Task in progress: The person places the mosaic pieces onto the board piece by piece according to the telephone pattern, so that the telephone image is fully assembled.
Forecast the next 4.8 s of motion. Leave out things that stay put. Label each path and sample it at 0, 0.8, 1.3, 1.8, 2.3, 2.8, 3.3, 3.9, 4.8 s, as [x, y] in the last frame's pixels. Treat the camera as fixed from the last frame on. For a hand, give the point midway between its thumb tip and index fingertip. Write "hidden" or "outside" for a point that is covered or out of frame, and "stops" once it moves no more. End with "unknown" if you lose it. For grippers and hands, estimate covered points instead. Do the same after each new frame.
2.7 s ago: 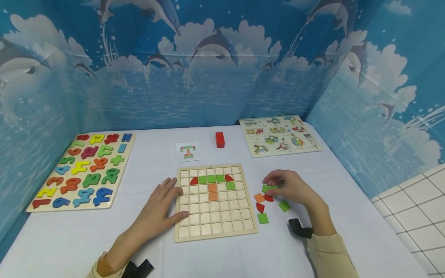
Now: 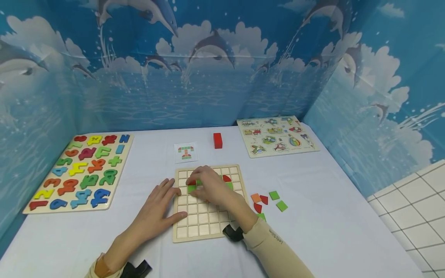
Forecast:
right hand: [196, 190] [206, 182] [209, 181] [219, 177] [229, 172] [234, 179] [234, 178] [256, 187] [259, 196]

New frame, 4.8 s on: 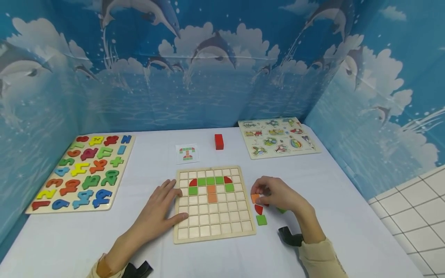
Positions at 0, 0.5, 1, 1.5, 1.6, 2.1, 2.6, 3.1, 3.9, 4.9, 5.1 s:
orange square tile: [255, 198] [250, 197] [217, 200] [212, 208] stops
right hand: [261, 198] [255, 196] [224, 198] [218, 205] [217, 205] [218, 207] [220, 198] [219, 200] [220, 203] [256, 199] [261, 206]

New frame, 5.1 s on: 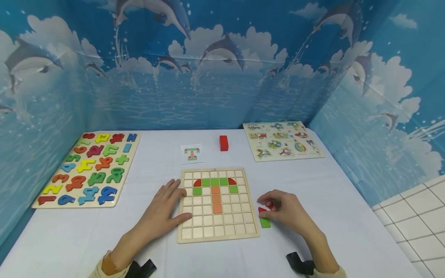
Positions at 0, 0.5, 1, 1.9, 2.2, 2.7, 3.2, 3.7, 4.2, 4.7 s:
red quarter-circle tile: [262, 210] [263, 210] [262, 206] [208, 207] stops
right hand: [265, 208] [265, 210] [265, 204] [214, 203] [212, 209] [213, 208] [246, 192] [272, 190] [272, 205] [271, 205]

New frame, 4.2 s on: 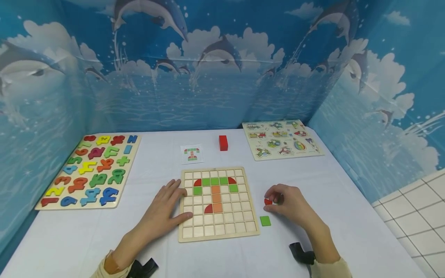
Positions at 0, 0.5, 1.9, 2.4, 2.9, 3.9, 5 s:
red quarter-circle tile: [268, 202] [267, 200] [225, 206] stops
right hand: [272, 203] [270, 203] [235, 205] [235, 206] [244, 197] [285, 190] [275, 200]

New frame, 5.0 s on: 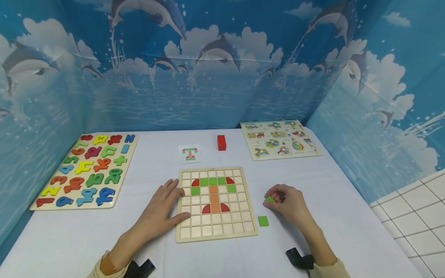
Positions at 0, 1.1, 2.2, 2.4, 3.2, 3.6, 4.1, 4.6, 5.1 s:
green square tile: [270, 201] [232, 212] [226, 216] stops
green square tile: [284, 209] [284, 209] hidden hidden [286, 205] [285, 205] [273, 200] [250, 200] [220, 208]
right hand: [273, 200] [239, 211] [255, 199] [269, 194] [289, 204] [285, 205] [278, 201] [257, 200] [227, 208]

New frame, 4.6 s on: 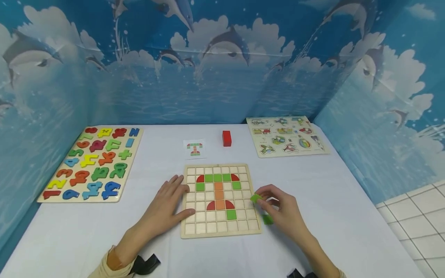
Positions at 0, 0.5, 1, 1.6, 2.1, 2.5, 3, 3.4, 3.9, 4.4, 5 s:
green square tile: [256, 198] [225, 206] [222, 215] stops
green square tile: [267, 219] [267, 219] [267, 219] [267, 219] [267, 219] [267, 219] [267, 219] [267, 219] [267, 219] [266, 217] [248, 208]
right hand: [263, 199] [232, 206] [229, 213] [231, 218] [238, 202] [239, 205] [248, 200] [262, 199] [274, 214] [274, 216] [258, 205]

